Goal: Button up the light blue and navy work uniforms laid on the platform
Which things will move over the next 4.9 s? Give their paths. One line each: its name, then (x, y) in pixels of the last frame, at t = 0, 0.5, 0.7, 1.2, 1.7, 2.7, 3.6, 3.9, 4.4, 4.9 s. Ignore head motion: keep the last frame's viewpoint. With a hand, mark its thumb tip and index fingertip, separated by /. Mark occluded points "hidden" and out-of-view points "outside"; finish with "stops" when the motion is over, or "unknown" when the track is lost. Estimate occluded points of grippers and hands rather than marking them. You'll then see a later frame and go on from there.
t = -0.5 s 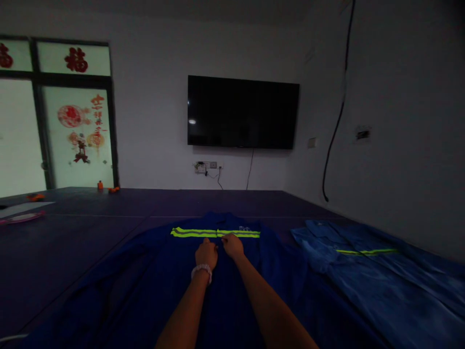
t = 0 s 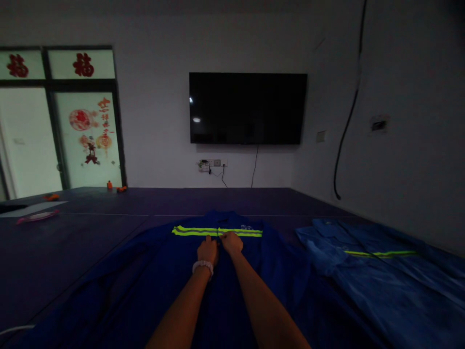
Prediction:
navy work jacket: (222, 291) (234, 279) (232, 278) (222, 280) (222, 287) (227, 302) (224, 308) stops
left hand: (218, 244)/(217, 246) (215, 235)/(217, 240) (215, 236)/(218, 236) (214, 234)/(218, 233) (218, 235)/(221, 238) (218, 240)/(221, 242) stops

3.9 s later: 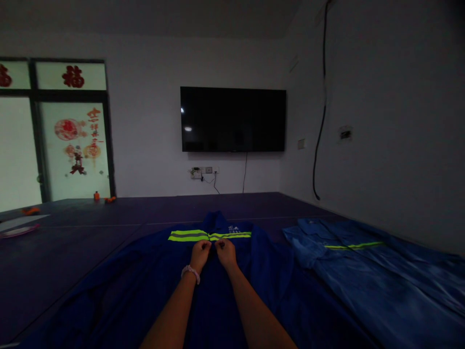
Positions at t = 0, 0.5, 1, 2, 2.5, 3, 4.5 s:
right hand: (218, 245)/(214, 245) (217, 245)/(213, 247) (216, 245)/(212, 247) (218, 246)/(214, 246) (217, 246)/(213, 246) (218, 249)/(212, 235) (222, 248)/(218, 244)

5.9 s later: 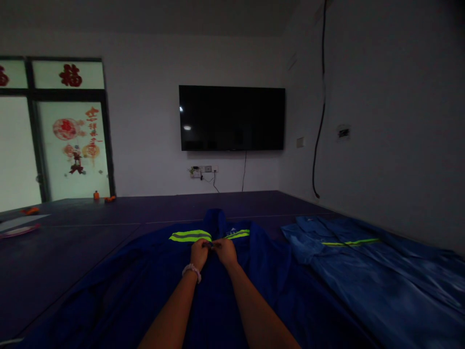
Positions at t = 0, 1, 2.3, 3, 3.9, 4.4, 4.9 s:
right hand: (215, 249)/(210, 245) (214, 244)/(216, 245) (213, 242)/(213, 244) (215, 243)/(214, 245) (216, 244)/(212, 246) (216, 243)/(211, 234) (218, 246)/(214, 244)

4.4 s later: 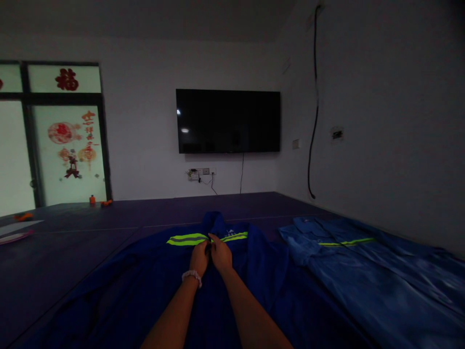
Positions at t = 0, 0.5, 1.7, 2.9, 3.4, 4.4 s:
right hand: (214, 246)/(209, 237) (216, 249)/(212, 247) (214, 250)/(211, 246) (214, 250)/(212, 248) (215, 251)/(212, 251) (215, 244)/(213, 239)

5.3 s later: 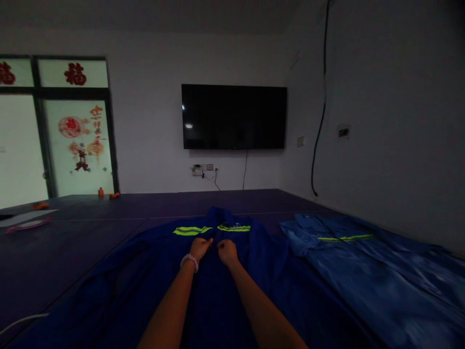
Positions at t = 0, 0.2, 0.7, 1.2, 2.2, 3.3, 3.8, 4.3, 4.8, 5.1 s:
left hand: (213, 240)/(211, 252) (211, 246)/(211, 256) (209, 249)/(210, 255) (209, 254)/(212, 256) stops
right hand: (221, 248)/(215, 249) (216, 256)/(211, 253) (218, 254)/(213, 254) (219, 255)/(214, 255) (220, 256)/(214, 256) (219, 254)/(213, 245) (220, 252)/(215, 244) (220, 249)/(218, 239) (218, 252)/(213, 255) (218, 254)/(213, 255)

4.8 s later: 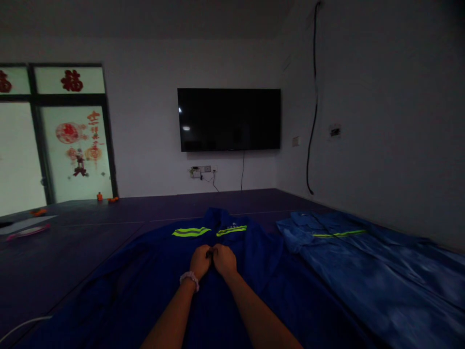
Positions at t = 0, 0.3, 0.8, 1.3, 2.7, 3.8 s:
navy work jacket: (214, 287) (213, 287) (214, 287) (214, 286) (214, 287) (211, 301)
left hand: (209, 256)/(215, 259) (210, 255)/(214, 254) (212, 254)/(213, 257) (211, 256)/(213, 257) (218, 255)/(211, 266) (211, 282)/(210, 291)
right hand: (217, 251)/(212, 254) (216, 254)/(212, 254) (218, 254)/(214, 252) (217, 257)/(215, 252) (221, 248)/(217, 246) (216, 290)/(215, 292)

